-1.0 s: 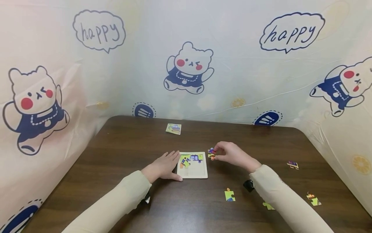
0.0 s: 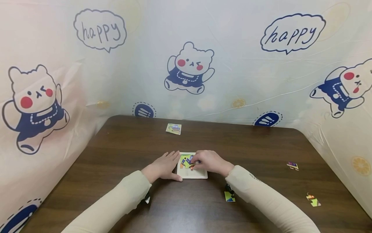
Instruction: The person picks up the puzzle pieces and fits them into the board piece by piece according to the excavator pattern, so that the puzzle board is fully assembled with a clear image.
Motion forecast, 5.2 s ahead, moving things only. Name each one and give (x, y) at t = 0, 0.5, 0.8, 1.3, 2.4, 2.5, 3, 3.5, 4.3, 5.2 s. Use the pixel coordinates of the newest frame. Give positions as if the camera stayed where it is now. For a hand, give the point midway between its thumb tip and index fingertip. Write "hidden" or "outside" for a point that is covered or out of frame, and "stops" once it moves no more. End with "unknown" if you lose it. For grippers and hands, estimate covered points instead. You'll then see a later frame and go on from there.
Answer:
dark purple puzzle piece: (293, 166) (293, 166) (293, 166) (293, 166) (293, 165) (293, 165) (293, 166) (289, 161) (242, 147) (205, 157)
right hand: (187, 167) (187, 167) (190, 166) (220, 152) (286, 163) (288, 165) (292, 169) (289, 164) (240, 149) (204, 159)

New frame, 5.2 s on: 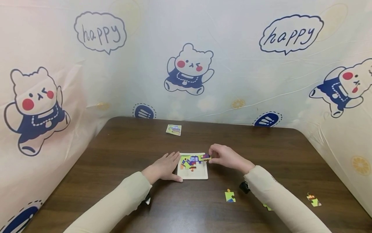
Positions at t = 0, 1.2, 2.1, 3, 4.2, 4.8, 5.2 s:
dark purple puzzle piece: (205, 157) (201, 164) stops
green puzzle piece with blue corner: (230, 196) (230, 196) (230, 196) (230, 196) (225, 191) (203, 177) (190, 173)
right hand: (204, 159) (194, 168) (195, 168) (221, 190) (224, 193) (201, 180) (188, 175)

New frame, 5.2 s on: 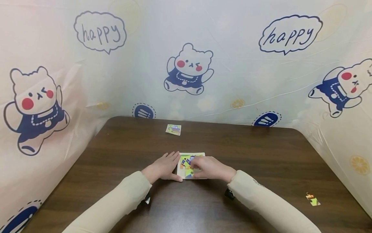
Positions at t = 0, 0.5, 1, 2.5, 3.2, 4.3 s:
right hand: (188, 174) (183, 174) (183, 174) (179, 177) (203, 173) (264, 198)

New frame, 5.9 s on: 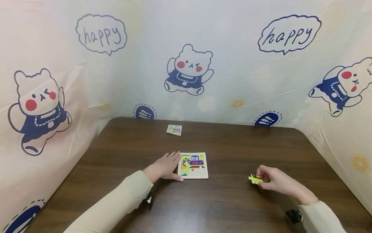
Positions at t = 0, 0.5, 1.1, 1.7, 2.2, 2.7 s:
lime green puzzle piece: (256, 179) (227, 167) (200, 170) (193, 172) stops
right hand: (254, 182) (224, 170) (197, 172) (188, 174) stops

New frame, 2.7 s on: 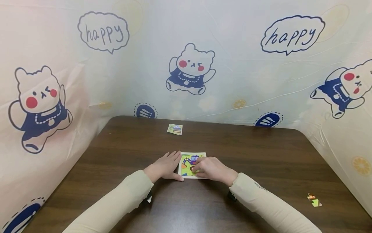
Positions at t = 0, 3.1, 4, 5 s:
green and orange puzzle piece: (314, 201) (313, 200) (313, 198) (255, 163)
right hand: (189, 175) (310, 203) (311, 202) (252, 167)

